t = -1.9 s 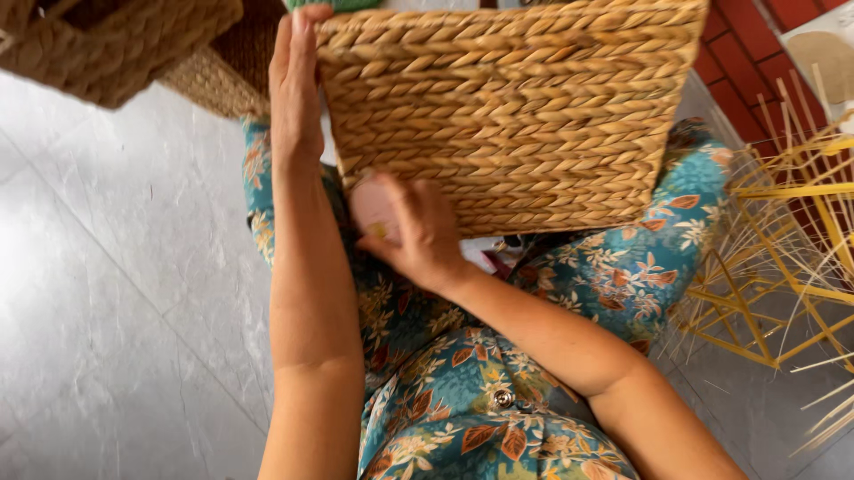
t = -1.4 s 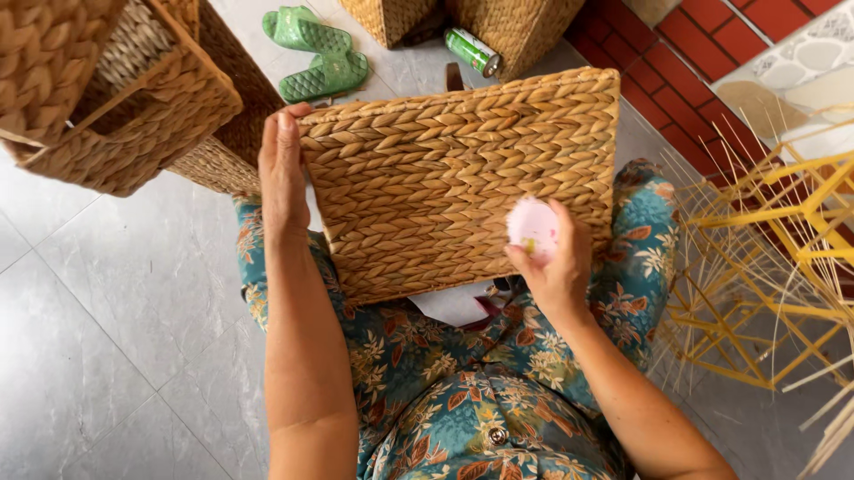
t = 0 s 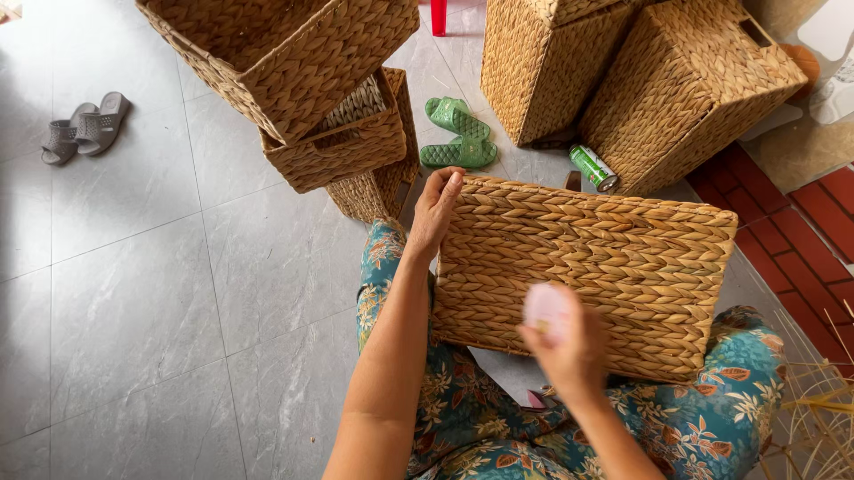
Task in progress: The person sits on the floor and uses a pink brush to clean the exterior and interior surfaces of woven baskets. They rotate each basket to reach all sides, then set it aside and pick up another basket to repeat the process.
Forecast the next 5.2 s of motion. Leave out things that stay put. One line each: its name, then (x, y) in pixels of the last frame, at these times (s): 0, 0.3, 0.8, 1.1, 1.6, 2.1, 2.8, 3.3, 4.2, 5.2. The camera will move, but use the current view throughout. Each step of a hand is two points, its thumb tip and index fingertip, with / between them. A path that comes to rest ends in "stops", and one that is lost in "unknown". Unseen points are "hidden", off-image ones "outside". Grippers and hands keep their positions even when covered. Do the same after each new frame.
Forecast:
pink scrub brush: (548, 313) (666, 332) (623, 325) (667, 325) (704, 300) (578, 257) (536, 246) (661, 249) (585, 232) (461, 258)
right hand: (519, 329)/(556, 292) (636, 331)/(692, 313) (599, 331)/(645, 304) (635, 320)/(695, 301) (684, 294)/(744, 280) (553, 271)/(599, 236) (516, 259)/(559, 221) (626, 247)/(691, 228) (559, 232)/(612, 207) (439, 272)/(478, 231)

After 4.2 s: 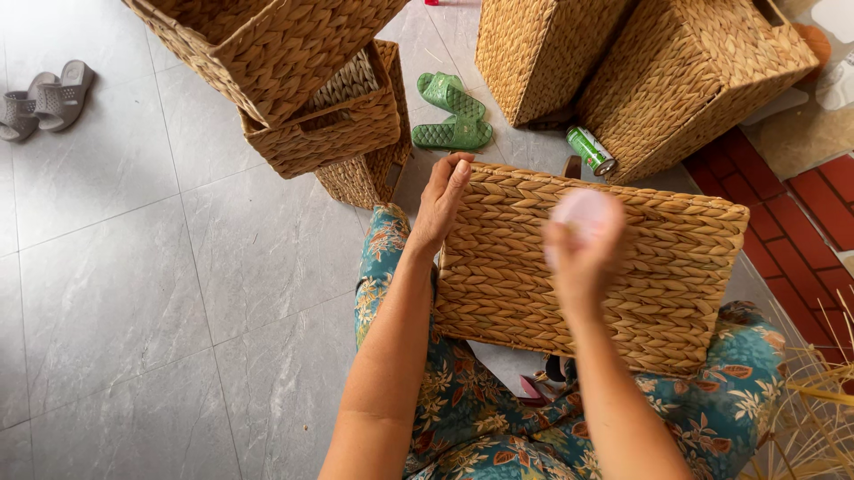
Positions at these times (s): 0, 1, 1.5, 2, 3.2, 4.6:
rectangular woven basket: (587, 267) (584, 267) (588, 266) (584, 267) (586, 266) (559, 260)
pink scrub brush: (578, 224) (451, 248) (557, 274) (569, 302) (745, 299) (704, 317)
left hand: (462, 165)/(469, 160) (433, 156)/(463, 156) (449, 158)/(471, 156) (445, 161)/(463, 157) (445, 166)/(456, 162) (409, 177)/(414, 204)
right hand: (551, 223)/(606, 199) (429, 262)/(470, 220) (524, 281)/(577, 251) (542, 312)/(590, 279) (757, 300)/(787, 284) (725, 296)/(714, 272)

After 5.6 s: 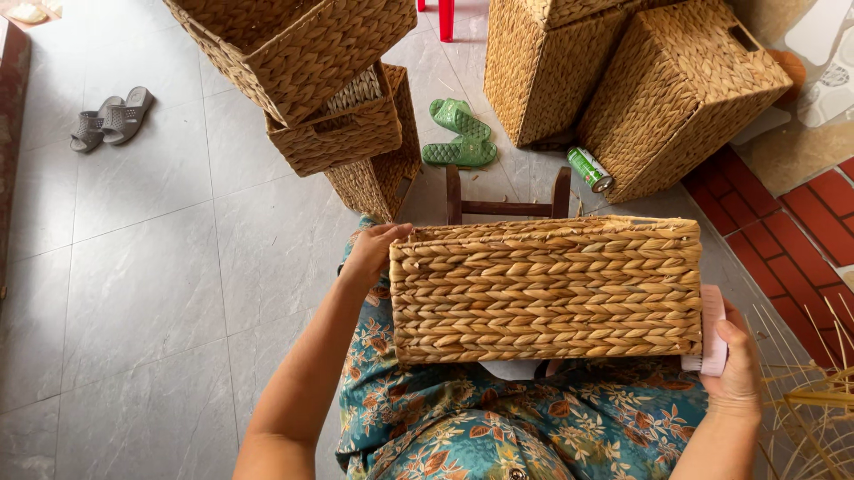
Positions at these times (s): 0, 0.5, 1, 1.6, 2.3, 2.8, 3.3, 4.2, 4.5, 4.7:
rectangular woven basket: (547, 291) (558, 282) (576, 278) (594, 276) stops
pink scrub brush: (707, 331) (745, 357) (757, 358) (769, 376) (447, 306) (623, 338) (460, 302) (468, 307) (627, 333) (568, 322)
left hand: (405, 222)/(409, 227) (406, 243)/(400, 235) (422, 249)/(408, 227) (421, 260)/(401, 237) (419, 284)/(424, 283) (423, 282)/(426, 279) (425, 270)/(430, 270) stops
right hand: (725, 325)/(707, 292) (772, 349)/(733, 318) (779, 367)/(752, 328) (790, 387)/(767, 342) (437, 325)/(448, 293) (604, 317)/(604, 326) (450, 313)/(459, 307) (464, 311)/(480, 328) (602, 327)/(628, 358) (557, 319)/(576, 346)

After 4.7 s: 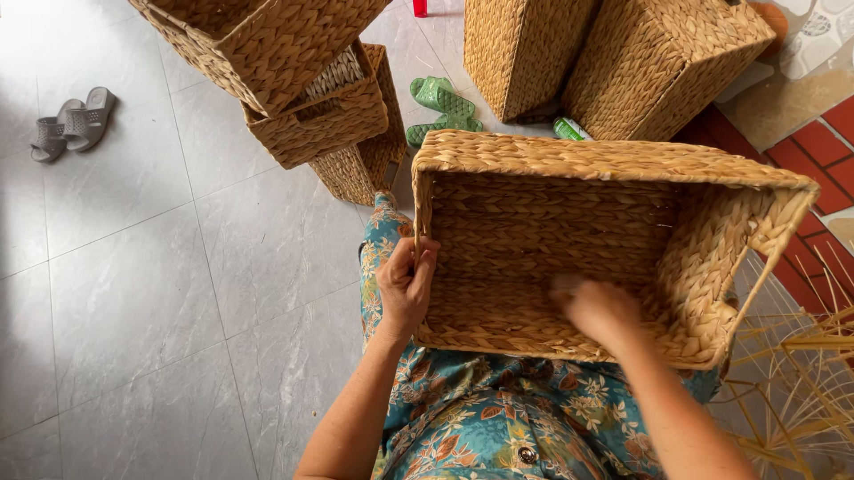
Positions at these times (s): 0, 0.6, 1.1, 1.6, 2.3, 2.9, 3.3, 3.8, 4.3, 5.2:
pink scrub brush: (570, 293) (588, 296) (516, 288) (587, 289) (482, 290) (520, 289) (501, 289) (535, 286) (585, 285) (623, 305)
right hand: (559, 292)/(579, 317) (579, 304)/(594, 322) (503, 271)/(521, 307) (578, 296)/(593, 308) (478, 295)/(496, 312) (506, 287)/(525, 303) (515, 278)/(505, 285) (526, 287)/(534, 302) (582, 287)/(591, 306) (599, 299)/(612, 293)

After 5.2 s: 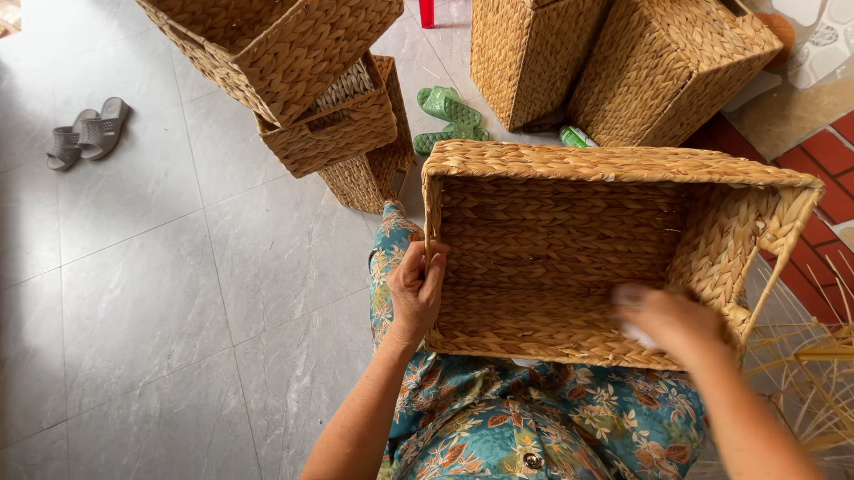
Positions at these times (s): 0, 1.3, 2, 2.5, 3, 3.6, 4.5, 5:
pink scrub brush: (634, 313) (482, 295) (598, 301) (514, 294) (569, 298) (622, 306) (642, 303) (457, 303)
right hand: (609, 307)/(622, 301) (475, 289)/(495, 307) (588, 302)/(597, 311) (513, 293)/(526, 315) (557, 301)/(574, 310) (601, 299)/(615, 302) (619, 305)/(640, 325) (462, 306)/(474, 310)

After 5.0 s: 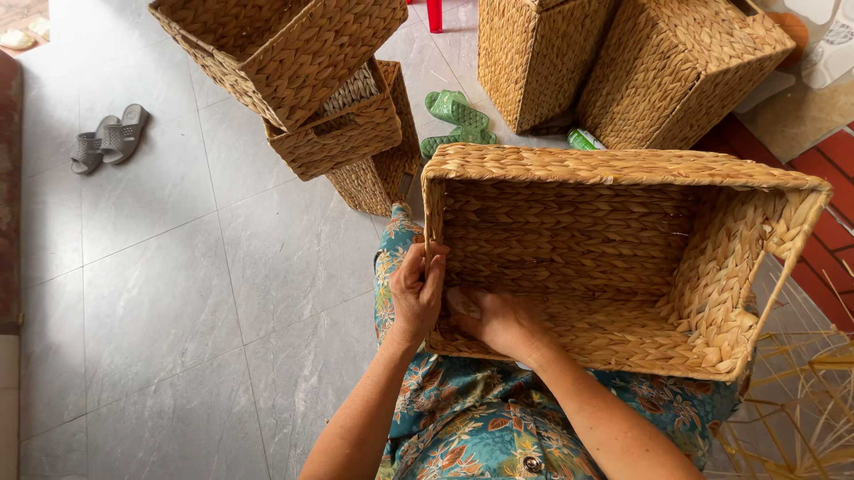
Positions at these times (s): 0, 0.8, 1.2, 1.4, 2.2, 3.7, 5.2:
rectangular woven basket: (607, 260) (607, 261) (608, 259) (611, 259) (611, 259) (519, 212) (555, 213)
pink scrub brush: (463, 305) (495, 305) (603, 304) (623, 308) (654, 319) (572, 309) (554, 293)
left hand: (438, 254)/(443, 252) (441, 251)/(445, 249) (440, 256)/(444, 254) (446, 253)/(449, 250) (443, 256)/(447, 253) (473, 179)/(490, 151) (431, 204)/(385, 116)
right hand: (468, 308)/(480, 313) (495, 310)/(511, 319) (605, 313)/(615, 332) (616, 316)/(618, 315) (628, 313)/(643, 311) (570, 314)/(575, 278) (537, 303)/(554, 277)

